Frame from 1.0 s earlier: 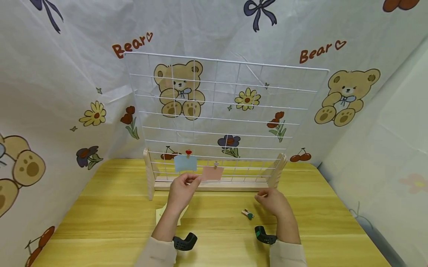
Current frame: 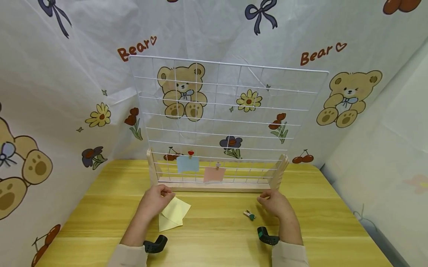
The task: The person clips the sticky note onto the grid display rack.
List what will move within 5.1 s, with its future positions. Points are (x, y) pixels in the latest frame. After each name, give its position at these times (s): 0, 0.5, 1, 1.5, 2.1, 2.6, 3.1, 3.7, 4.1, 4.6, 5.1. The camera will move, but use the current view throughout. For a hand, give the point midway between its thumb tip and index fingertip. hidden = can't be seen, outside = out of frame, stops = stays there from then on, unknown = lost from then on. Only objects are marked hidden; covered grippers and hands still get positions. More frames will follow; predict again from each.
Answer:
yellow sticky note: (177, 211) (177, 210) (179, 212) (179, 210) (180, 210) (183, 211) stops
left hand: (175, 195) (171, 209) (171, 209) (172, 207) (173, 205) (175, 206) stops
right hand: (263, 200) (263, 200) (262, 208) (258, 214) (257, 221) stops

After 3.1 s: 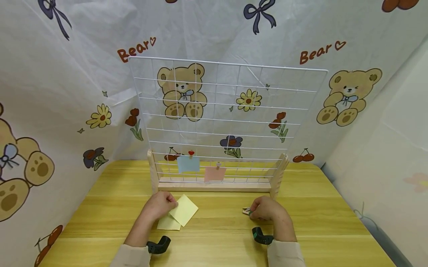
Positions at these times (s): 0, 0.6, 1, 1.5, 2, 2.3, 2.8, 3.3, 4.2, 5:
yellow sticky note: (184, 211) (185, 210) (185, 210) (186, 211) (186, 210) (186, 209) (189, 203) (190, 199) (193, 191) (195, 184)
left hand: (177, 206) (178, 206) (178, 205) (178, 205) (179, 205) (179, 204) (181, 199) (182, 196) (185, 189) (187, 184)

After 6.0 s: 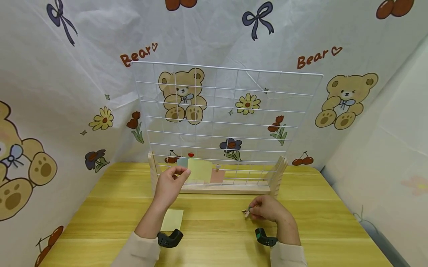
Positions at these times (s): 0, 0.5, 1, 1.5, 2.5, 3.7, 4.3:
yellow sticky note: (200, 170) (203, 162) (207, 158) (213, 152) (217, 148) (218, 146) (220, 146)
wooden clip with green heart: (248, 212) (248, 212) (247, 212) (248, 211) (244, 204) (233, 191) (231, 177)
left hand: (191, 173) (194, 165) (199, 160) (205, 155) (210, 151) stops
right hand: (253, 212) (253, 213) (253, 213) (253, 212) (248, 206) (238, 191) (236, 177)

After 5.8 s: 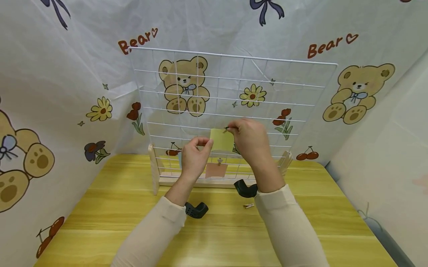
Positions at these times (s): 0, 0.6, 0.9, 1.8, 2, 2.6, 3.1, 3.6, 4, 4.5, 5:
left hand: (215, 142) (215, 141) (215, 141) (212, 141) (212, 141) (211, 143) (210, 148) (208, 155) (206, 165) (197, 175) (187, 180)
right hand: (231, 128) (230, 128) (229, 128) (229, 126) (230, 127) (231, 137) (231, 153) (230, 169) (230, 182) (235, 192) (246, 194)

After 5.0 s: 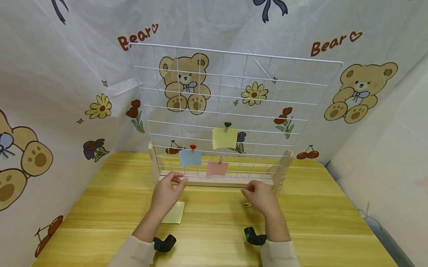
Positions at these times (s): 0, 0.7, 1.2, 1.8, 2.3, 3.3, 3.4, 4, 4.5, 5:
yellow sticky note: (174, 213) (174, 213) (170, 214) (171, 214) (173, 215) (177, 215) (177, 214) (180, 207) (184, 200) (186, 196)
left hand: (187, 179) (174, 197) (171, 206) (170, 209) (170, 209) (171, 207) (171, 208) (173, 204) (176, 199) (178, 196)
right hand: (247, 193) (267, 194) (263, 203) (251, 205) (250, 205) stops

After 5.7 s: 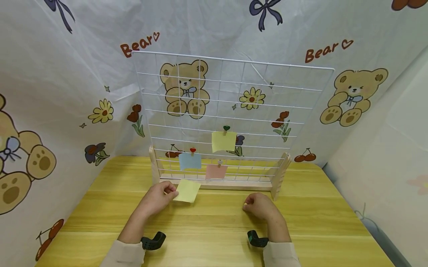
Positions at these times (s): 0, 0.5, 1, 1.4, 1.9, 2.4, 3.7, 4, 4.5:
yellow sticky note: (187, 191) (190, 189) (193, 188) (207, 184) (220, 177) (232, 171) (246, 166) stops
wooden clip with yellow decoration: (245, 205) (248, 203) (250, 205) (251, 207) (251, 207) (252, 207) (254, 205) (253, 200) (258, 182)
left hand: (178, 194) (181, 192) (185, 191) (199, 187) (212, 180) (226, 175) (239, 168) stops
right hand: (248, 208) (250, 206) (252, 206) (253, 206) (255, 204) (256, 204) (257, 203) (257, 200) (263, 181)

